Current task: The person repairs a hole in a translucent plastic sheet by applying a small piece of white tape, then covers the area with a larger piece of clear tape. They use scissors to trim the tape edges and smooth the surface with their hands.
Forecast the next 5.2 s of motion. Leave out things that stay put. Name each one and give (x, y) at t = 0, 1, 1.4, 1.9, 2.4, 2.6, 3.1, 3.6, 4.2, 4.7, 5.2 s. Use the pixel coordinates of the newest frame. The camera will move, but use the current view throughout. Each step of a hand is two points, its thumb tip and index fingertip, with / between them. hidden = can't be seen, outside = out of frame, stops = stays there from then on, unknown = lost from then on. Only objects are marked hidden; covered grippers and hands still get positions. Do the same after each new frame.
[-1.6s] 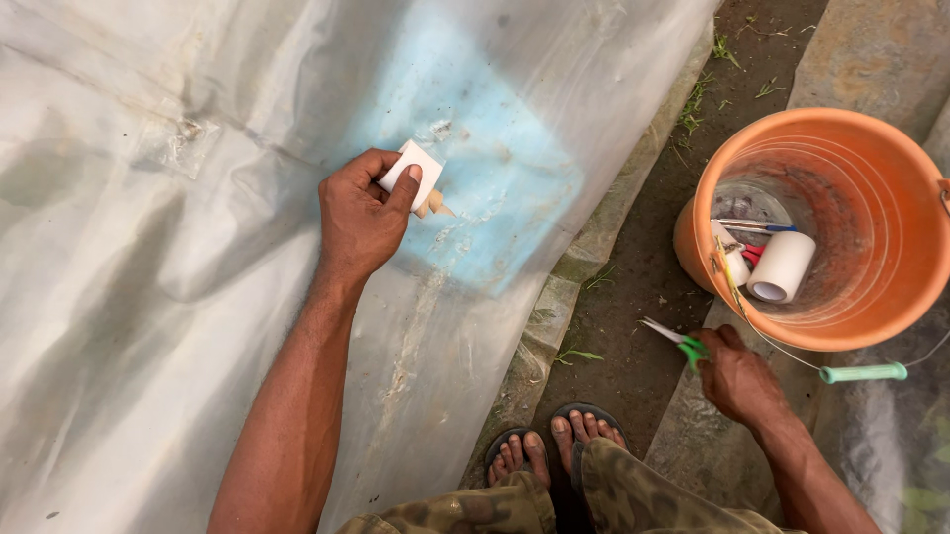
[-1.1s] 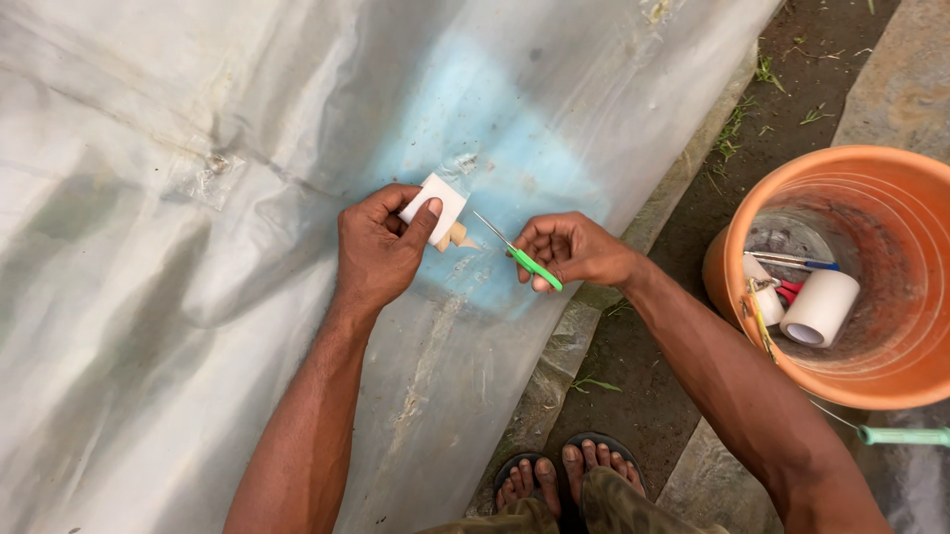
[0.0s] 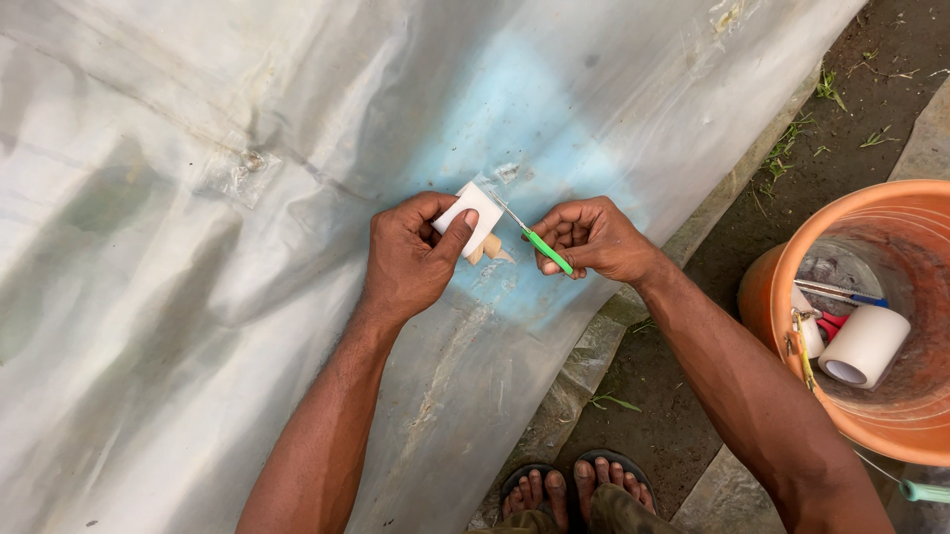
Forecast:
small white tape roll with torn cardboard core: (471, 218) (462, 245) (462, 250) (460, 253) (459, 253) (457, 246) (450, 248) (436, 239) (582, 365) (636, 396) (728, 402)
green-handled scissors: (534, 239) (617, 366) (638, 351) stops
left hand: (472, 214)/(471, 216) (460, 240)/(461, 240) (463, 252)/(461, 250) (463, 252)/(458, 246) (462, 252)/(456, 248) (459, 247)/(454, 244) (452, 248)/(449, 246) (442, 241)/(440, 241) (578, 382)/(586, 378) (612, 423)/(622, 399) (612, 427)/(626, 398)
right hand: (542, 267)/(532, 243) (648, 358)/(644, 356) (544, 205)/(548, 203) (487, 161)/(515, 164) (483, 158)/(522, 168) (494, 178)/(527, 173) (502, 171)/(529, 159) (522, 267)/(533, 257) (618, 398)/(601, 380) (652, 415)/(654, 410) (755, 426)/(756, 424)

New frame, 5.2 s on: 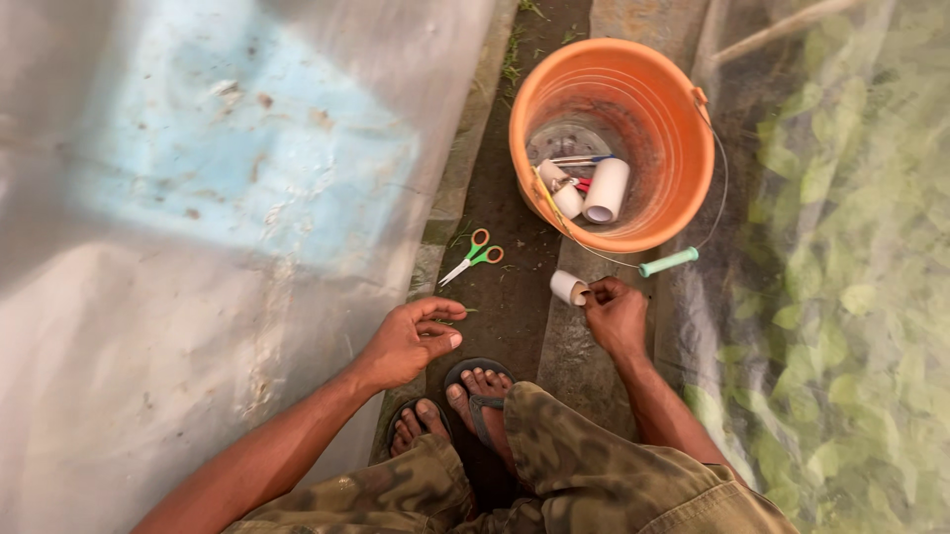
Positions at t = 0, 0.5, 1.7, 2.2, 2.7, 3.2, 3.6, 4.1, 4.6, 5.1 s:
small white tape roll with torn cardboard core: (568, 288) (598, 282) (604, 274) stops
translucent plastic sheet: (104, 237) (104, 237) (104, 237) (104, 237) (104, 237) (84, 252) (99, 257) (102, 263) (85, 285) (85, 285)
left hand: (458, 339)/(463, 311) (459, 338)/(461, 313) (260, 302)/(227, 236) (271, 301)/(235, 239) (266, 300)/(233, 240) (269, 301)/(233, 239) (281, 304)/(233, 235) (286, 305)/(236, 237) (289, 304)/(242, 231) (302, 299)/(238, 209)
right hand: (584, 292)/(586, 291) (606, 286)/(621, 284) (591, 212)/(585, 183) (589, 179)/(593, 138) (462, 238)/(446, 220) (436, 157)/(433, 149) (425, 171)/(416, 157) (431, 185)/(425, 179) (462, 184)/(464, 168) (358, 253)/(353, 193)

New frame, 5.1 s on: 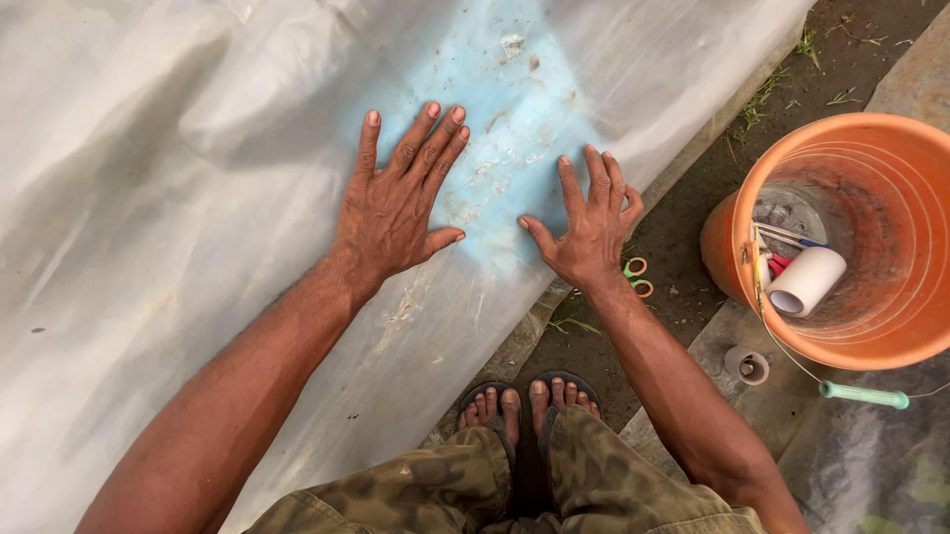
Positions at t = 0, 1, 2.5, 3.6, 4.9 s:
large whitish roll of clear tape: (806, 282) (795, 268) (492, 337) (474, 317) (486, 311)
left hand: (467, 242)/(466, 132) (524, 326)/(546, 226) (493, 351)/(493, 303) (478, 329)/(467, 280) (492, 324)/(483, 278)
right hand: (528, 221)/(565, 164) (779, 292)/(792, 209) (764, 513)/(630, 492) (587, 316)/(565, 308) (519, 296)/(521, 313)

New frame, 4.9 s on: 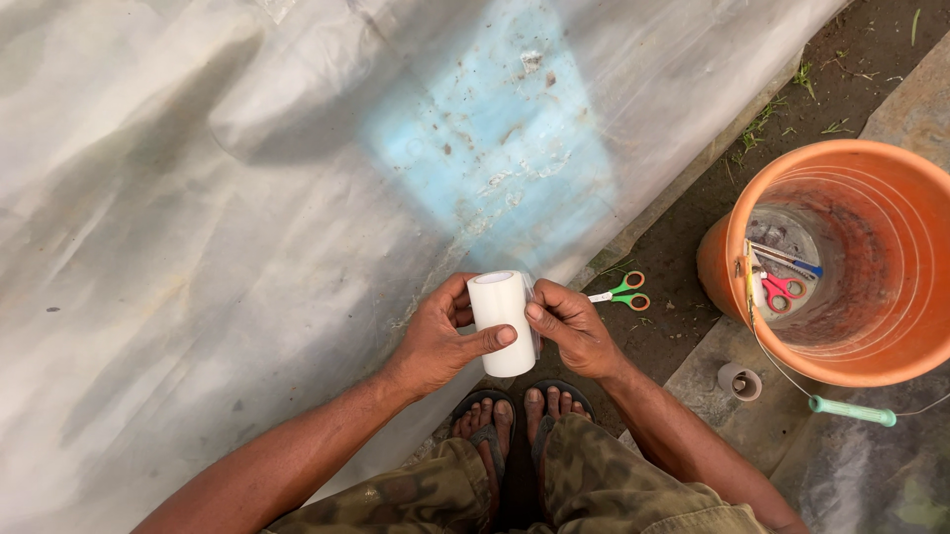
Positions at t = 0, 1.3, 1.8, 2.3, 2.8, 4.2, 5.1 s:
large whitish roll of clear tape: (502, 322) (514, 329) (497, 323) (510, 335) (494, 333) (488, 275) (519, 300)
left hand: (509, 335)/(499, 289) (534, 330)/(510, 303) (527, 335)/(499, 297) (514, 347)/(512, 297) (508, 344)/(486, 300) (506, 276)/(467, 253) (532, 293)/(505, 267)
right hand: (534, 309)/(534, 326) (549, 313)/(556, 330) (563, 312)/(570, 330) (572, 307)/(584, 326) (575, 309)/(589, 330) (551, 210)/(582, 222) (582, 238)/(609, 246)

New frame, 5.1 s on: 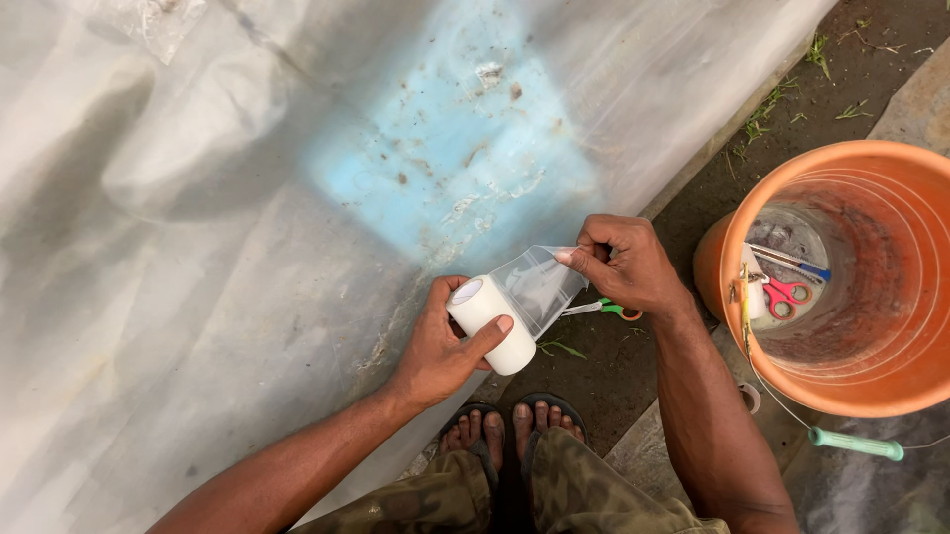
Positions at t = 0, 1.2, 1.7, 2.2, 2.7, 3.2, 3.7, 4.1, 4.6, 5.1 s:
large whitish roll of clear tape: (491, 325) (471, 266) (469, 295) (471, 256) (470, 244) (472, 239) stops
left hand: (504, 322)/(477, 288) (484, 275)/(444, 241) (479, 302)/(427, 264) (480, 262)/(431, 227) (481, 247)/(430, 216) (484, 243)/(433, 216) (484, 241)/(434, 214) stops
right hand: (559, 255)/(589, 264) (524, 186)/(562, 196) (527, 221)/(557, 232) (529, 173)/(570, 193) (528, 162)/(569, 183) (528, 156)/(570, 181) stops

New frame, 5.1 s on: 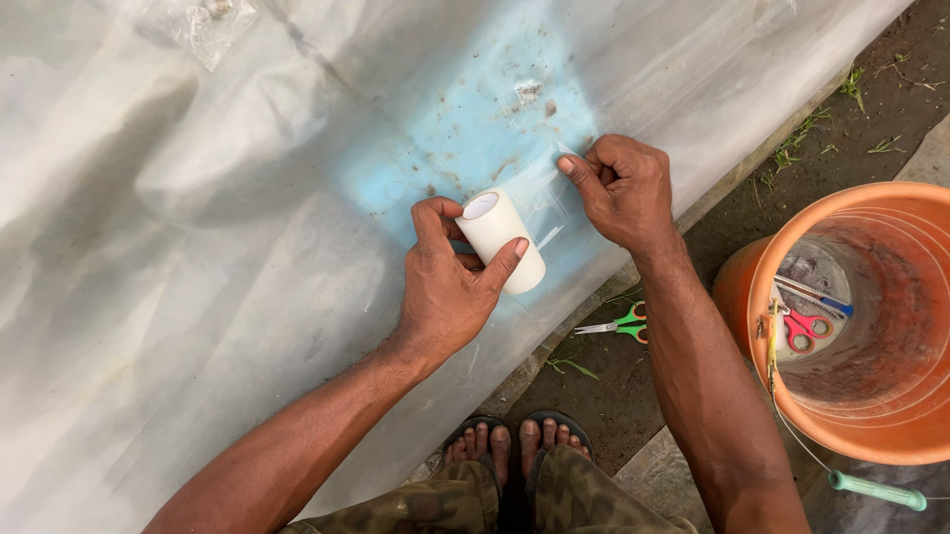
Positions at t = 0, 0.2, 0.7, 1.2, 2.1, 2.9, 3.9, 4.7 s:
right hand: (562, 160)/(598, 187) (561, 158)/(596, 185) (560, 155)/(591, 183) (561, 154)/(584, 179) (565, 155)/(605, 179) (562, 149)/(605, 169) (572, 148)/(606, 158) (545, 188)/(604, 165)

